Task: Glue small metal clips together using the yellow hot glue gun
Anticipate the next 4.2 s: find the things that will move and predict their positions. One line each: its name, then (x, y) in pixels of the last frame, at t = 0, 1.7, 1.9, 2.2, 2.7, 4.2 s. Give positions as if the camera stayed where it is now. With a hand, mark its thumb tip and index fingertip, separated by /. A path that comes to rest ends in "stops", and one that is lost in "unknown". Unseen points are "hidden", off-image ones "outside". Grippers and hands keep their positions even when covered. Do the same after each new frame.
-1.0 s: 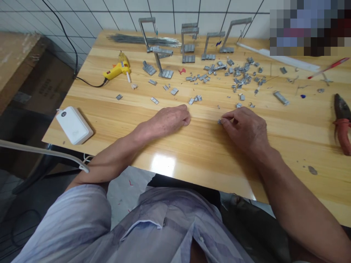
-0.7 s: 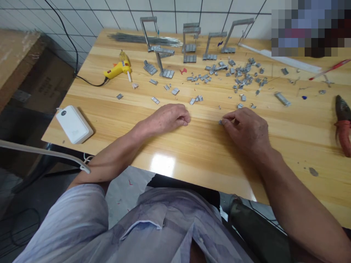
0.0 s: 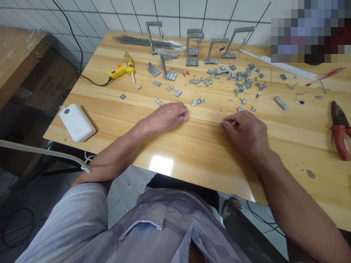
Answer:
yellow hot glue gun: (124, 69) (124, 69) (124, 69) (124, 69) (126, 66) (126, 102)

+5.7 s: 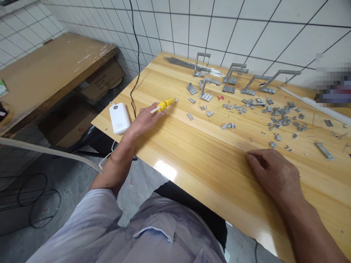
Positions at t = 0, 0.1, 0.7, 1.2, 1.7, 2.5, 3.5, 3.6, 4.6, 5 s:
yellow hot glue gun: hidden (163, 104) (161, 100) (160, 99) (163, 100) (162, 101) (168, 107) (170, 110) (170, 92) (170, 84)
right hand: (250, 155)/(248, 155) (251, 155)/(248, 155) (251, 155)/(248, 154) (251, 155)/(248, 155) (251, 155)/(249, 154) (250, 156)/(248, 155) (250, 156)/(248, 155) (250, 156)/(248, 155) (262, 152)/(254, 152) (259, 154)/(254, 152)

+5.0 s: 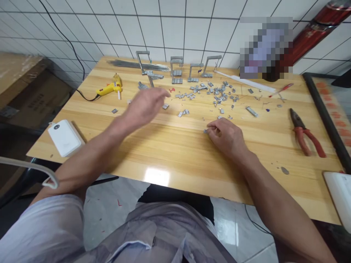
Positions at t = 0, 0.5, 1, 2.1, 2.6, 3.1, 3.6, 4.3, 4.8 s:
yellow hot glue gun: (112, 87) (112, 87) (112, 87) (112, 87) (116, 85) (135, 106) (164, 138) (166, 143) (167, 146)
small grey metal clip: (206, 131) (202, 131) (196, 136) (185, 139) stops
left hand: (164, 98)/(168, 99) (190, 130)/(192, 128) (192, 138)/(195, 131) (127, 96)/(129, 99) (120, 92)/(115, 86) unknown
right hand: (211, 129)/(208, 128) (206, 133)/(204, 134) (198, 135)/(200, 143) (191, 139)/(189, 137) stops

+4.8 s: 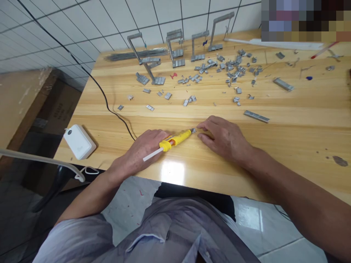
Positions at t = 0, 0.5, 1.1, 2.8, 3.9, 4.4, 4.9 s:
yellow hot glue gun: (173, 141) (173, 142) (175, 141) (171, 130) (167, 125) stops
small grey metal clip: (194, 131) (194, 131) (194, 131) (194, 131) (188, 124) stops
left hand: (165, 143)/(167, 144) (164, 144)/(169, 143) (167, 143)/(169, 144) (174, 138)/(167, 143) (172, 133)/(162, 143) (168, 133)/(157, 145) (168, 136)/(162, 143)

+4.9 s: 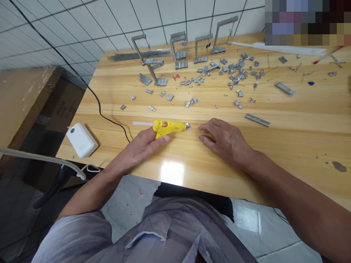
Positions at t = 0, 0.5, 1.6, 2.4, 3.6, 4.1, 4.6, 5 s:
yellow hot glue gun: (166, 127) (167, 129) (172, 118) (168, 116) (145, 113) (152, 120) (154, 125) (156, 129)
left hand: (170, 137)/(163, 143) (170, 139)/(168, 143) (172, 128)/(158, 130) (167, 128)/(157, 130) (152, 124)/(147, 133) (156, 129)/(155, 135) unknown
right hand: (204, 135)/(200, 131) (203, 135)/(199, 131) (203, 134)/(199, 131) (203, 135)/(199, 131) (200, 136)/(200, 130) (191, 130)/(191, 129) (200, 131)/(194, 125) (197, 125)/(194, 122)

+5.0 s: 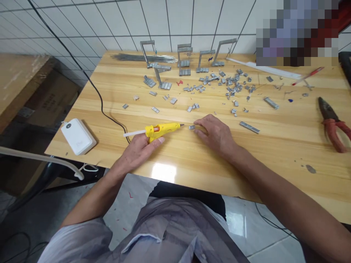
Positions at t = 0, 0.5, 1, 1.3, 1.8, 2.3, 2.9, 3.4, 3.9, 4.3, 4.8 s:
yellow hot glue gun: (160, 130) (162, 145) (171, 144) (174, 144) (176, 143) (175, 146) stops
small grey metal clip: (192, 127) (190, 135) stops
left hand: (163, 139)/(153, 148) (164, 153)/(162, 153) (171, 151)/(169, 148) (172, 149)/(172, 145) (172, 148)/(173, 145) (171, 150)/(173, 146) (173, 149)/(171, 148) (173, 150)/(173, 147) (170, 149)/(170, 145) (171, 149)/(170, 148) (169, 149)/(168, 149)
right hand: (197, 129)/(195, 126) (198, 137)/(191, 132) (201, 135)/(196, 130) (200, 137)/(194, 132) (199, 137)/(194, 132) (199, 137)/(194, 133) (196, 139)/(194, 137) (195, 136)/(192, 134) stops

